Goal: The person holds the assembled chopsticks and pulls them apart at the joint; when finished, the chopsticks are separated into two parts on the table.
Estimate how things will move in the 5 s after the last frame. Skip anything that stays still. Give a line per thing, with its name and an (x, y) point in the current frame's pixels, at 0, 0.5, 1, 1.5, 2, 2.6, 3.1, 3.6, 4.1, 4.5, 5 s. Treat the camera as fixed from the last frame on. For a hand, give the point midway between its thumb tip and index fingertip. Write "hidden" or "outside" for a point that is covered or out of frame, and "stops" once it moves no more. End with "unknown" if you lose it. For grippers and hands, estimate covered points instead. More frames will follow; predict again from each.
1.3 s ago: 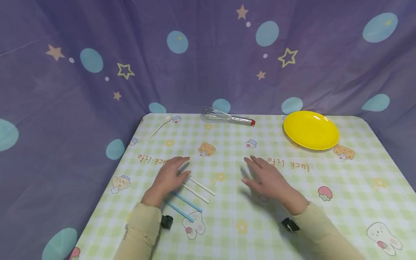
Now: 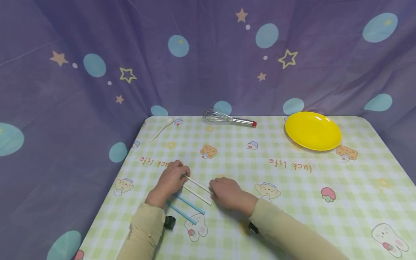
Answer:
white chopstick (handle section): (199, 184) (204, 185) (222, 178) (240, 176) (251, 177) (253, 179) (255, 179) (255, 179) (255, 178) (256, 178) (265, 171)
left hand: (184, 178) (188, 180) (202, 177) (222, 176) (234, 176) (245, 180) (247, 180) (247, 180) (246, 180) (244, 179) (237, 169)
right hand: (208, 194) (214, 188) (233, 180) (248, 177) (256, 178) (247, 180) (248, 181) (249, 180) (251, 180) (251, 180) (260, 174)

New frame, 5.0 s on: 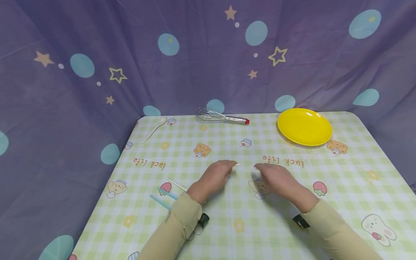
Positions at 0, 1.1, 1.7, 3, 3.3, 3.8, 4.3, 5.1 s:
white chopstick (handle section): (257, 168) (256, 188) (256, 189) hidden hidden (261, 187) stops
left hand: (230, 167) (229, 158) (226, 160) (202, 172) (195, 174) (175, 181) (172, 183) (175, 185)
right hand: (253, 171) (252, 189) (251, 189) (235, 184) (224, 186) (206, 197) (199, 204) (202, 194)

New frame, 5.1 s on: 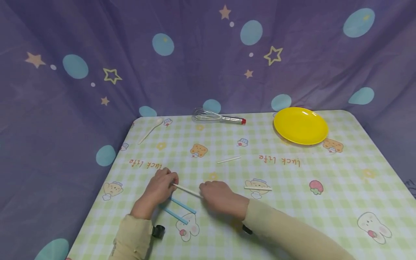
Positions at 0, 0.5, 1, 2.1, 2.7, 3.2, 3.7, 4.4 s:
white chopstick (handle section): (187, 191) (198, 182) (214, 175) (238, 175) (240, 176) (240, 176) (247, 174) (249, 179)
left hand: (172, 186) (181, 181) (195, 176) (228, 176) (234, 179) (235, 177) (228, 169) (222, 162)
right hand: (199, 195) (213, 183) (230, 174) (236, 177) (236, 178) (235, 178) (242, 175) (246, 177)

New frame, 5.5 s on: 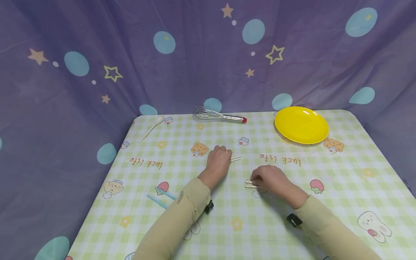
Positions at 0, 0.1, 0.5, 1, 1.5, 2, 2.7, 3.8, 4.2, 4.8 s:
blue chopstick (handle section): (166, 194) (166, 194) (166, 194) (166, 194) (166, 194) (166, 194) (166, 194) (166, 194) (180, 201) (181, 199)
left hand: (225, 158) (225, 158) (226, 158) (225, 157) (224, 162) (213, 174) (187, 185) (164, 193) stops
right hand: (248, 183) (248, 183) (249, 183) (249, 184) (244, 179) (237, 179) (226, 184) (195, 206) (190, 211) (192, 207)

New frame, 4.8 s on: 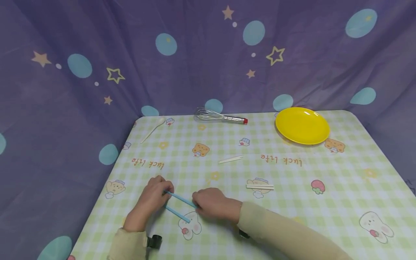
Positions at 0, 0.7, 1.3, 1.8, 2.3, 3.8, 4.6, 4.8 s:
blue chopstick (handle section): (182, 199) (191, 194) (208, 183) (227, 181) (234, 180) (238, 179) stops
left hand: (166, 194) (172, 192) (191, 184) (217, 182) (228, 183) (232, 181) stops
right hand: (193, 207) (201, 198) (216, 186) (223, 183) (230, 182) (235, 183) stops

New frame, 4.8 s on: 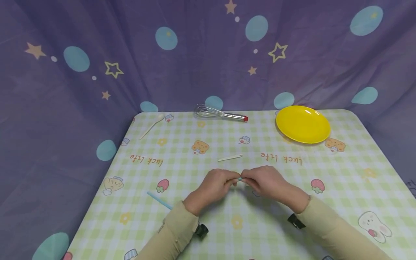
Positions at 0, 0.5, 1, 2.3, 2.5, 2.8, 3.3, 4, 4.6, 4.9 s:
blue chopstick (handle section): (242, 180) (249, 174) (258, 170) (254, 178) (254, 179) (255, 180) (261, 181) stops
blue chopstick tip section: hidden (238, 175) (233, 164) (237, 158) (237, 158) (237, 158) (232, 159) stops
left hand: (234, 181) (233, 176) (225, 164) (226, 158) (226, 158) (226, 158) (223, 159) (213, 173) (188, 183) (172, 187)
right hand: (238, 182) (242, 176) (254, 171) (251, 179) (251, 179) (251, 180) (251, 180) (241, 180) (227, 183) (215, 188)

